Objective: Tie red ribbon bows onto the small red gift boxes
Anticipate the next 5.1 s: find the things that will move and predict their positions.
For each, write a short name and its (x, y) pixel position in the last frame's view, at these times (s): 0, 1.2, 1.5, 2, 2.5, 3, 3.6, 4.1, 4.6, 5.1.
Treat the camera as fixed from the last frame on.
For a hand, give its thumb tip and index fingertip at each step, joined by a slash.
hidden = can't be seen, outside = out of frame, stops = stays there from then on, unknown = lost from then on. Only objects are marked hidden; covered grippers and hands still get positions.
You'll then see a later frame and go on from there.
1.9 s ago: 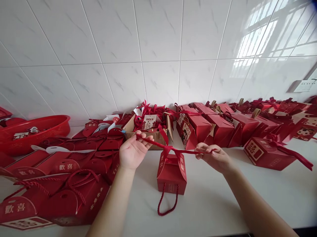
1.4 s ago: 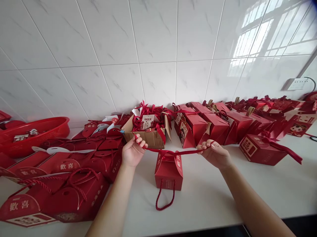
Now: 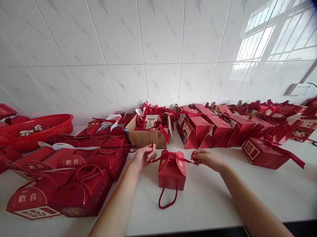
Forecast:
left hand: (153, 150)/(151, 152) (151, 147)/(156, 150) (152, 149)/(158, 148) (152, 149)/(158, 148) (154, 147)/(152, 150) (170, 164)/(168, 162) (166, 164)/(162, 162) (165, 162)/(163, 162) (165, 163)/(155, 160) (159, 164)/(146, 159)
right hand: (192, 156)/(192, 159) (191, 159)/(193, 163) (192, 159)/(194, 163) (194, 160)/(196, 164) (195, 159)/(200, 162) (197, 167)/(198, 175) (196, 170)/(200, 177) (195, 171)/(200, 176) (194, 166)/(203, 169) (196, 161)/(207, 162)

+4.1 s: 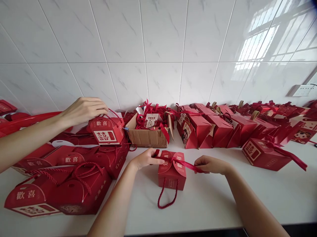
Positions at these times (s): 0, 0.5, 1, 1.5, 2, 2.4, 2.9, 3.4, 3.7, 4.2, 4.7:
small red gift box with ribbon and cord handle: (172, 171) (172, 171) (171, 169) (170, 168) (172, 174) (173, 175) (164, 167) (165, 163) stops
left hand: (165, 162)/(163, 162) (164, 163)/(155, 159) (159, 163)/(146, 158) (151, 141)/(149, 145) (166, 104)/(170, 109) (175, 103)/(174, 109) (153, 139)/(148, 141) (168, 157)/(167, 152) (168, 157)/(165, 153) (167, 157)/(165, 154) (158, 155)/(154, 154)
right hand: (195, 170)/(200, 176) (194, 166)/(203, 169) (197, 161)/(207, 162) (208, 140)/(205, 145) (197, 106)/(195, 109) (186, 102)/(186, 104) (192, 104)/(194, 109) (185, 118)/(188, 122) (187, 139)/(191, 142) (189, 150)/(195, 148) (185, 142)/(193, 142)

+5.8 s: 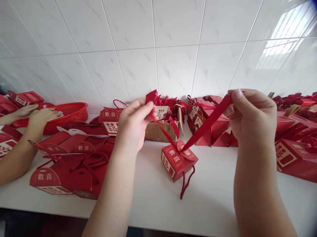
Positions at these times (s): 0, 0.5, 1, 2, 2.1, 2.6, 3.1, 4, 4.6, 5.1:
small red gift box with ribbon and cord handle: (179, 161) (197, 164) (194, 160) (184, 152) (184, 152) (188, 157) (189, 157) (187, 158) (187, 158) (189, 165)
left hand: (153, 105)/(153, 111) (190, 96)/(187, 105) (185, 93)/(182, 102) (153, 87)/(154, 92) (154, 88)/(154, 93) (176, 95)/(174, 103) (180, 93)/(178, 107) (177, 94)/(176, 106) (171, 94)/(172, 100) (192, 144)/(190, 141)
right hand: (232, 94)/(233, 95) (237, 92)/(244, 86) (239, 95)/(263, 74) (251, 89)/(266, 79) (253, 88)/(267, 79) (228, 92)/(236, 84) (231, 91)/(230, 82) (272, 79)/(217, 77) (259, 82)/(226, 79) (195, 141)/(191, 140)

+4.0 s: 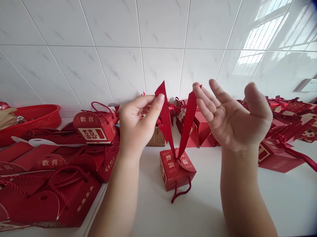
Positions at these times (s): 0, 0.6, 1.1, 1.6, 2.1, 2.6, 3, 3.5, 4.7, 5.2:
small red gift box with ribbon and cord handle: (177, 169) (177, 169) (180, 173) (176, 181) (171, 186) (170, 185) (170, 186) (166, 184) (172, 186) (177, 184)
left hand: (164, 98)/(164, 111) (158, 98)/(158, 104) (182, 150)/(180, 146) (175, 169)/(178, 162) (169, 178)/(175, 172) (171, 179)/(174, 174) (171, 179)/(173, 171) (155, 168)/(144, 183) (162, 172)/(156, 188) (165, 164)/(158, 164)
right hand: (256, 85)/(204, 81) (244, 87)/(213, 83) (185, 147)/(180, 146) (181, 176)/(186, 165) (177, 187)/(184, 177) (180, 178)/(185, 173) (181, 177)/(185, 171) (179, 176)/(184, 171) (188, 174)/(191, 179) (187, 164)/(177, 156)

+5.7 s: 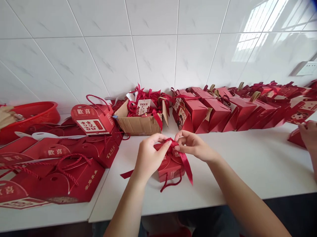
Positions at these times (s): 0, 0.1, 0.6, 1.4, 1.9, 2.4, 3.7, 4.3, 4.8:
small red gift box with ribbon and cord handle: (171, 163) (171, 163) (169, 162) (168, 164) (169, 165) stops
left hand: (171, 141)/(171, 140) (170, 140)/(170, 140) (160, 148)/(154, 148) (155, 151)/(153, 157) (161, 154)/(157, 163) (181, 136)/(183, 140) (167, 150)/(166, 149) (165, 153)/(165, 153) (162, 150)/(164, 151)
right hand: (177, 149)/(176, 143) (174, 150)/(173, 142) (171, 151)/(171, 155) (171, 152)/(167, 154) (170, 148)/(168, 152) (171, 155)/(168, 159) (168, 148)/(169, 146) (169, 151)/(167, 153) (168, 149)/(169, 159)

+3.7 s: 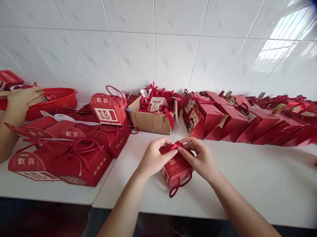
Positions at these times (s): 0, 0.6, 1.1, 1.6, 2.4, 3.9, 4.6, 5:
left hand: (178, 149)/(176, 149) (175, 152)/(175, 152) (173, 148)/(174, 149) (170, 153)/(174, 141) (171, 153)/(171, 153) (170, 152)/(172, 147) (174, 152)/(172, 154) (172, 151)/(171, 154)
right hand: (179, 148)/(180, 145) (180, 151)/(177, 153) (179, 149)/(178, 159) (178, 148)/(178, 159) (179, 148)/(174, 155) (176, 153)/(174, 154) (176, 154)/(173, 154) (182, 148)/(180, 142)

